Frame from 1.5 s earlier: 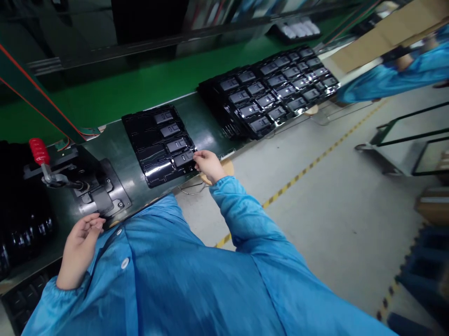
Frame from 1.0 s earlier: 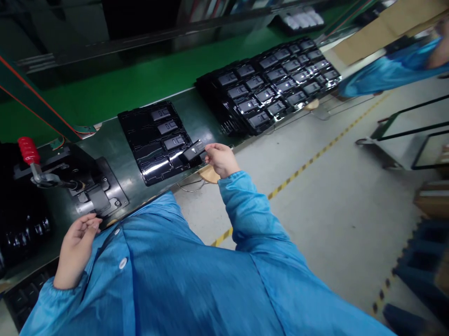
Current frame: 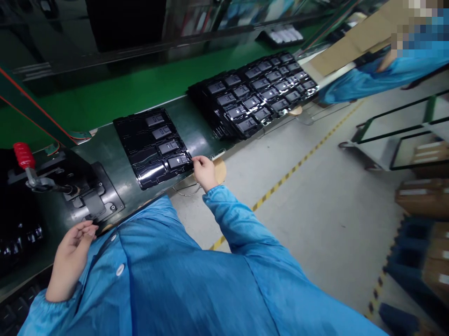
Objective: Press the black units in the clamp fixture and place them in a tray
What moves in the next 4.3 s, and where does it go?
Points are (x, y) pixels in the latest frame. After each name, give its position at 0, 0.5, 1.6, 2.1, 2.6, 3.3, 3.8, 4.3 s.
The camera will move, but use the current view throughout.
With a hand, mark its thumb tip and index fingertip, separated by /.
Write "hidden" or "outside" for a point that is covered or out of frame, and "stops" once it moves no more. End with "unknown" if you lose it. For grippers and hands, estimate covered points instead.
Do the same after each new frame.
black rectangular unit: hidden hidden outside outside outside (64, 231) (88, 214) (89, 211)
left hand: (95, 226)/(92, 221) outside/(4, 308) outside outside outside (80, 233)/(67, 224) (96, 219)/(85, 205) (97, 217)/(86, 204)
right hand: (196, 160)/(192, 160) (142, 202)/(141, 201) (139, 196)/(138, 195) (138, 196)/(138, 196) (90, 229)/(86, 232) (93, 244)/(73, 230) (104, 214)/(92, 203) (105, 212)/(94, 201)

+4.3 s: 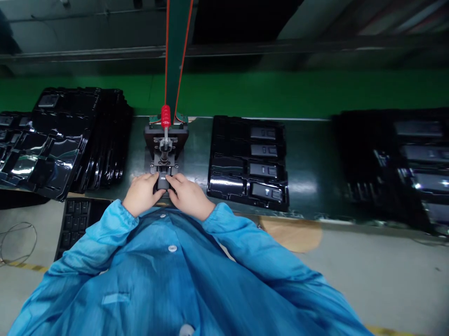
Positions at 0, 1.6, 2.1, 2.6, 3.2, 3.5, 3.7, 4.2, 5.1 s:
black rectangular unit: (163, 182) hidden hidden hidden (163, 179) (164, 178) (163, 180) (166, 200) (176, 198)
left hand: (163, 190)/(159, 174) (193, 179)/(194, 165) unknown

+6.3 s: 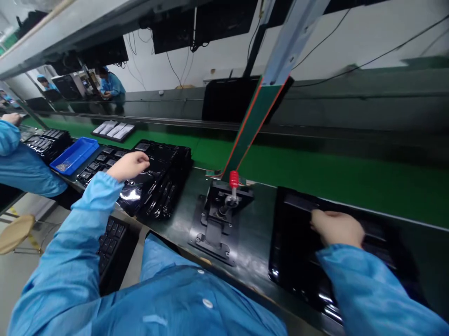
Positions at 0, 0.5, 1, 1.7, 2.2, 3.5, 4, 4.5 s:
black rectangular unit: (142, 147) (144, 147) (146, 146) (148, 149) (179, 209) (212, 236) (217, 235) (217, 235)
left hand: (148, 164)/(148, 163) (138, 152)/(149, 145) (139, 150)/(149, 144) (146, 157)/(147, 145) (174, 221)/(172, 205) (208, 245)/(208, 225) (204, 244)/(207, 228) (194, 232)/(197, 222)

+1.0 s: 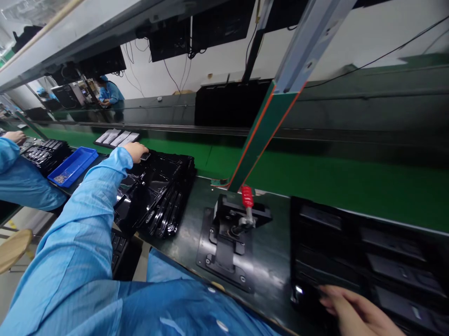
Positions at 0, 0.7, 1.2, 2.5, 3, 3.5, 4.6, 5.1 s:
black rectangular unit: (145, 156) (147, 162) (184, 231) (222, 258) (228, 259) (228, 259) hidden hidden
red-handled clamp lever: (247, 197) (247, 197) (247, 197) (247, 197) (247, 197) (252, 206) hidden (255, 193)
left hand: (139, 161)/(148, 154) (146, 170)/(147, 157) (180, 245)/(176, 226) (218, 269)/(216, 244) (214, 268)/(216, 247) (202, 257)/(205, 245) unknown
right hand: (326, 290)/(324, 288) (271, 283)/(269, 283) (207, 291)/(197, 271) (226, 273)/(222, 249) (256, 258)/(249, 244) (246, 196)/(244, 193) unknown

